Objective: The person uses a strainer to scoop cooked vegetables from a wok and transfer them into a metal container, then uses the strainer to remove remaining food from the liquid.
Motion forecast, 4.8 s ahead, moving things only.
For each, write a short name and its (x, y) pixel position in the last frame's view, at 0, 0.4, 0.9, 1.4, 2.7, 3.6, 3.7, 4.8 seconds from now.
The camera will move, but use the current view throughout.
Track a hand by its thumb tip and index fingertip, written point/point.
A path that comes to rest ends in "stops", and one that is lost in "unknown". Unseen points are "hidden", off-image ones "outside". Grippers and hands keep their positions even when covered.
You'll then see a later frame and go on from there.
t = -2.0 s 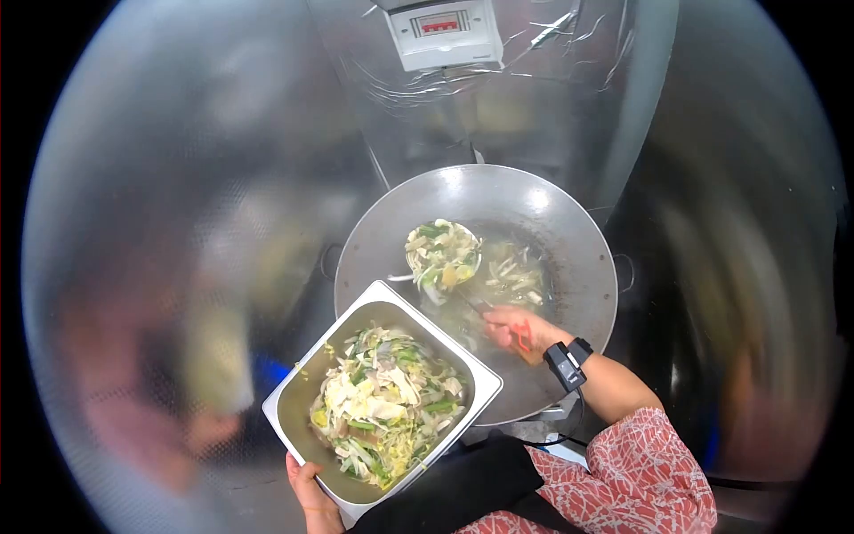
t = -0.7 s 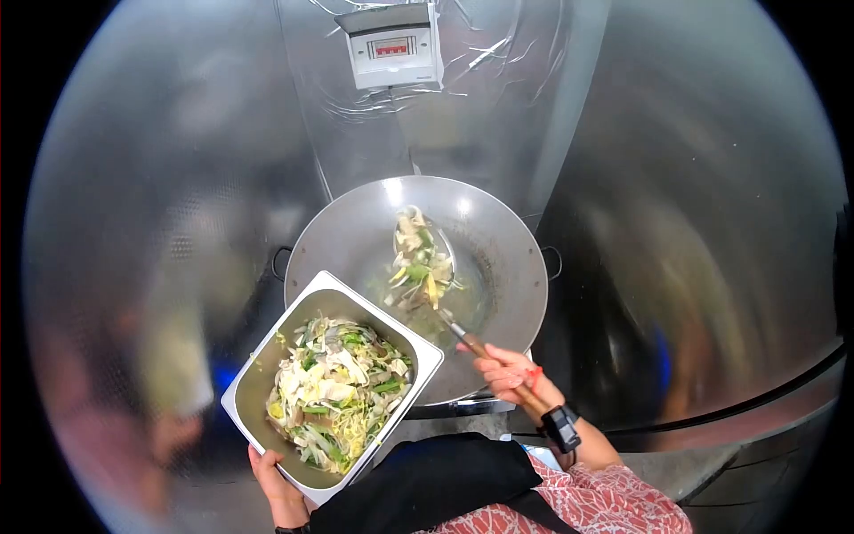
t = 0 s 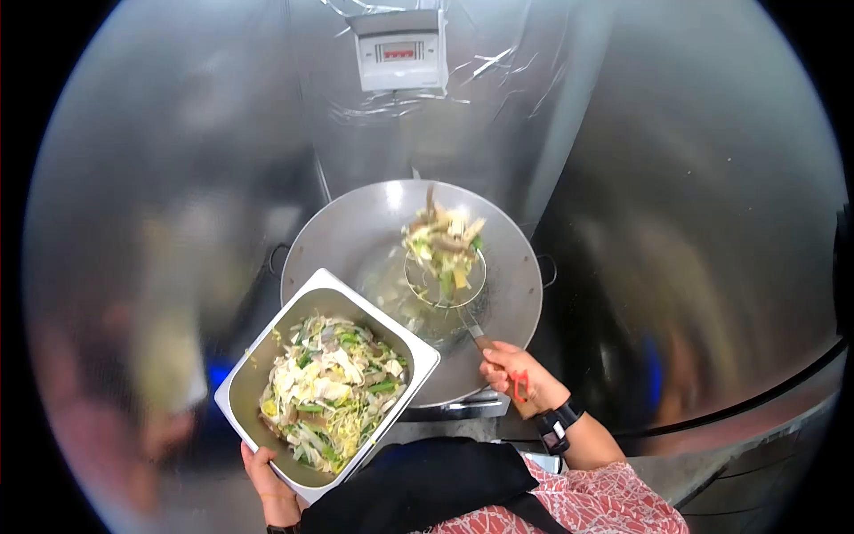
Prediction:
wire mesh strainer with wooden handle: (448, 278) (430, 250) (437, 260) (421, 296) (448, 241) (425, 286) (425, 280) (384, 233)
right hand: (485, 351)/(483, 350) (490, 349)/(481, 349) (483, 353)/(477, 346) (474, 360)/(475, 364) (496, 354)/(490, 341) (485, 361)/(481, 359) (492, 364)/(483, 361) (490, 381)/(486, 344)

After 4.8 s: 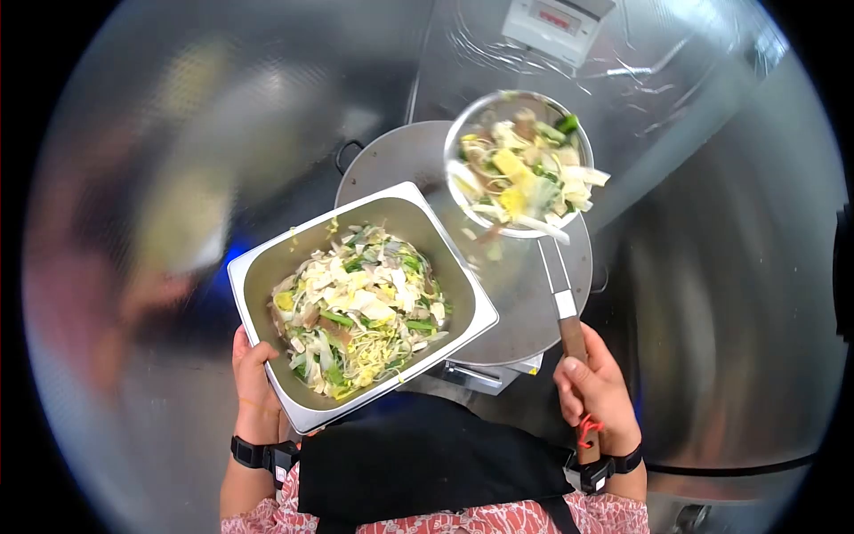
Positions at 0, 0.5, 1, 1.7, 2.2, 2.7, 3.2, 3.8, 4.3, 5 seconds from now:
wire mesh strainer with wooden handle: (523, 176) (433, 191) (556, 206) (456, 220) (467, 213) (515, 208) (525, 250) (560, 218) (549, 233) (528, 254)
right hand: (564, 361)/(564, 325) (532, 370)/(542, 320) (583, 288)/(590, 272) (484, 281)/(484, 287) (493, 273)/(494, 279) (515, 325)/(511, 310) (541, 344)/(524, 338) (554, 335)/(544, 323) (554, 335)/(545, 337) (537, 333)/(530, 332)

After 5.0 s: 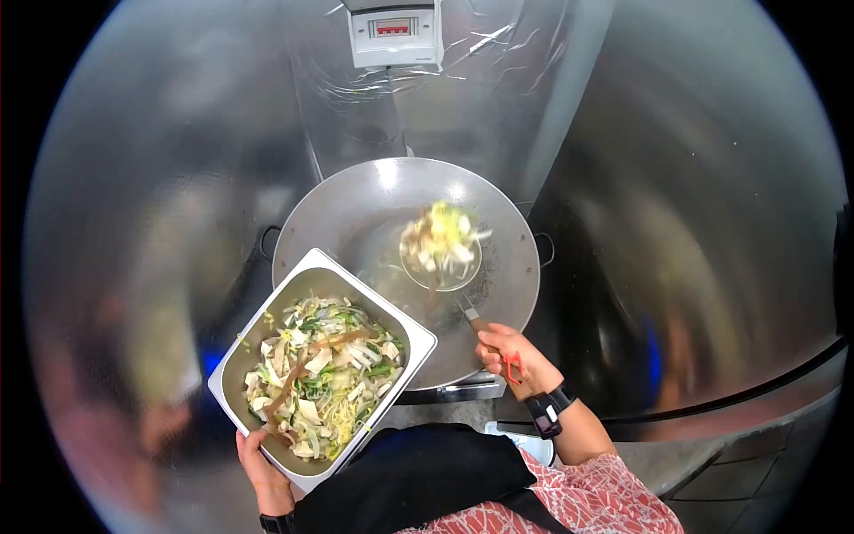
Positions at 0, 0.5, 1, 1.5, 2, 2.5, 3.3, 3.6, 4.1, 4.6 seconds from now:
wire mesh strainer with wooden handle: (444, 259) (438, 243) (445, 258) (442, 259) (426, 261) (343, 241) (473, 202) (415, 246) (388, 270) (462, 216)
right hand: (484, 331)/(480, 331) (485, 323)/(478, 322) (484, 336)/(479, 329) (484, 329)/(483, 331) (480, 334)/(474, 333) (470, 380)/(466, 333) (520, 263)/(524, 244) (463, 296)/(465, 284) (438, 319)/(436, 320) (507, 272)/(510, 259)

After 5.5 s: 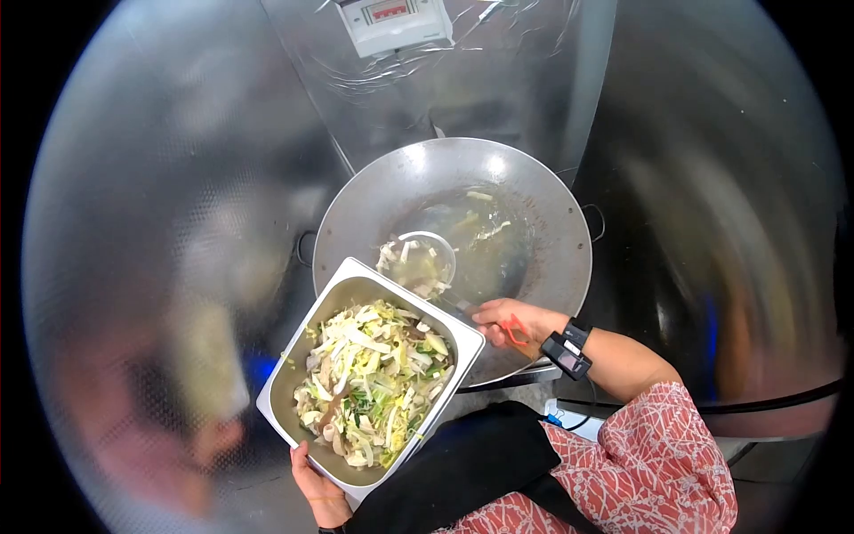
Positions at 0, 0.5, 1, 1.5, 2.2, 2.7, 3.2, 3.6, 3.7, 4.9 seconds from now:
wire mesh strainer with wooden handle: (423, 270) (483, 205) (463, 269) (421, 267) (512, 208) (436, 274) (427, 249) (455, 216) (469, 243) (479, 250)
right hand: (475, 317)/(479, 319) (527, 271)/(529, 267) (507, 321)/(510, 320) (476, 307)/(481, 313) (555, 264)/(558, 265) (480, 320)/(483, 321) (486, 310)/(485, 308) (520, 328)/(513, 310) (522, 334)/(515, 323) (531, 328)/(525, 324)

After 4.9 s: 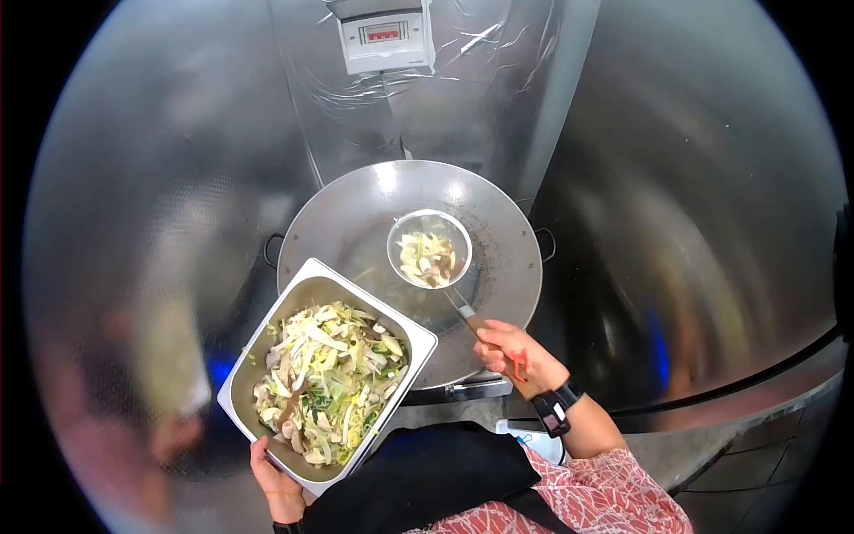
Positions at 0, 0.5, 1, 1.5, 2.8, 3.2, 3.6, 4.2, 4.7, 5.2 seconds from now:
wire mesh strainer with wooden handle: (434, 255) (424, 253) (420, 230) (439, 238) (316, 344) (433, 191) (436, 264) (427, 201) (400, 255) (379, 230)
right hand: (481, 330)/(476, 327) (481, 331)/(474, 328) (485, 329)/(476, 324) (506, 342)/(494, 332) (479, 397)/(454, 356) (518, 298)/(519, 265) (495, 319)/(495, 310) (480, 275)/(479, 266) (448, 312)/(447, 307) (439, 289)/(437, 287)

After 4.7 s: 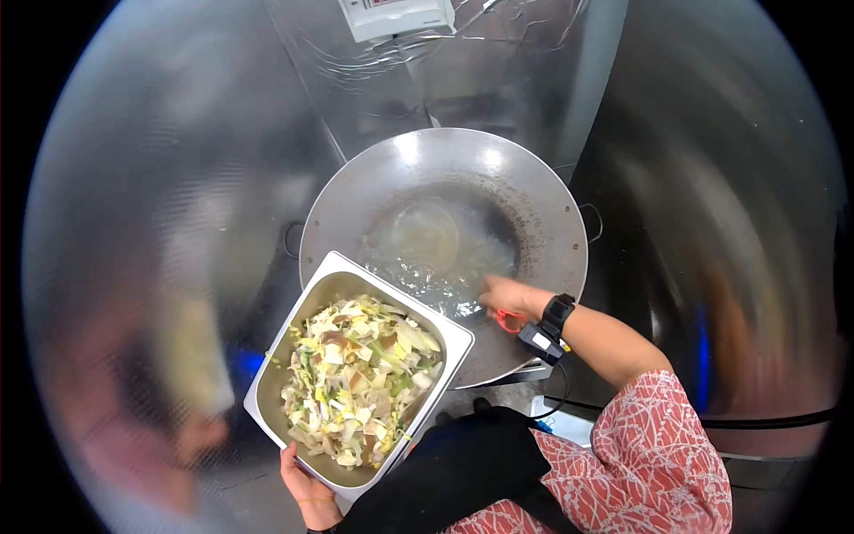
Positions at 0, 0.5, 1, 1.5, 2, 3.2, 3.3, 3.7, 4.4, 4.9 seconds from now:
wire mesh strainer with wooden handle: (430, 239) (405, 215) (493, 210) (427, 273) (488, 200) (509, 204) (489, 238) (427, 287) (497, 208) (401, 246)
right hand: (483, 299)/(482, 293) (475, 279)/(471, 275) (554, 265)/(553, 254) (496, 321)/(495, 322) (547, 262)/(542, 255) (565, 261)/(563, 253) (551, 290)/(548, 289) (493, 336)/(493, 339) (544, 274)/(544, 276) (470, 290)/(472, 290)

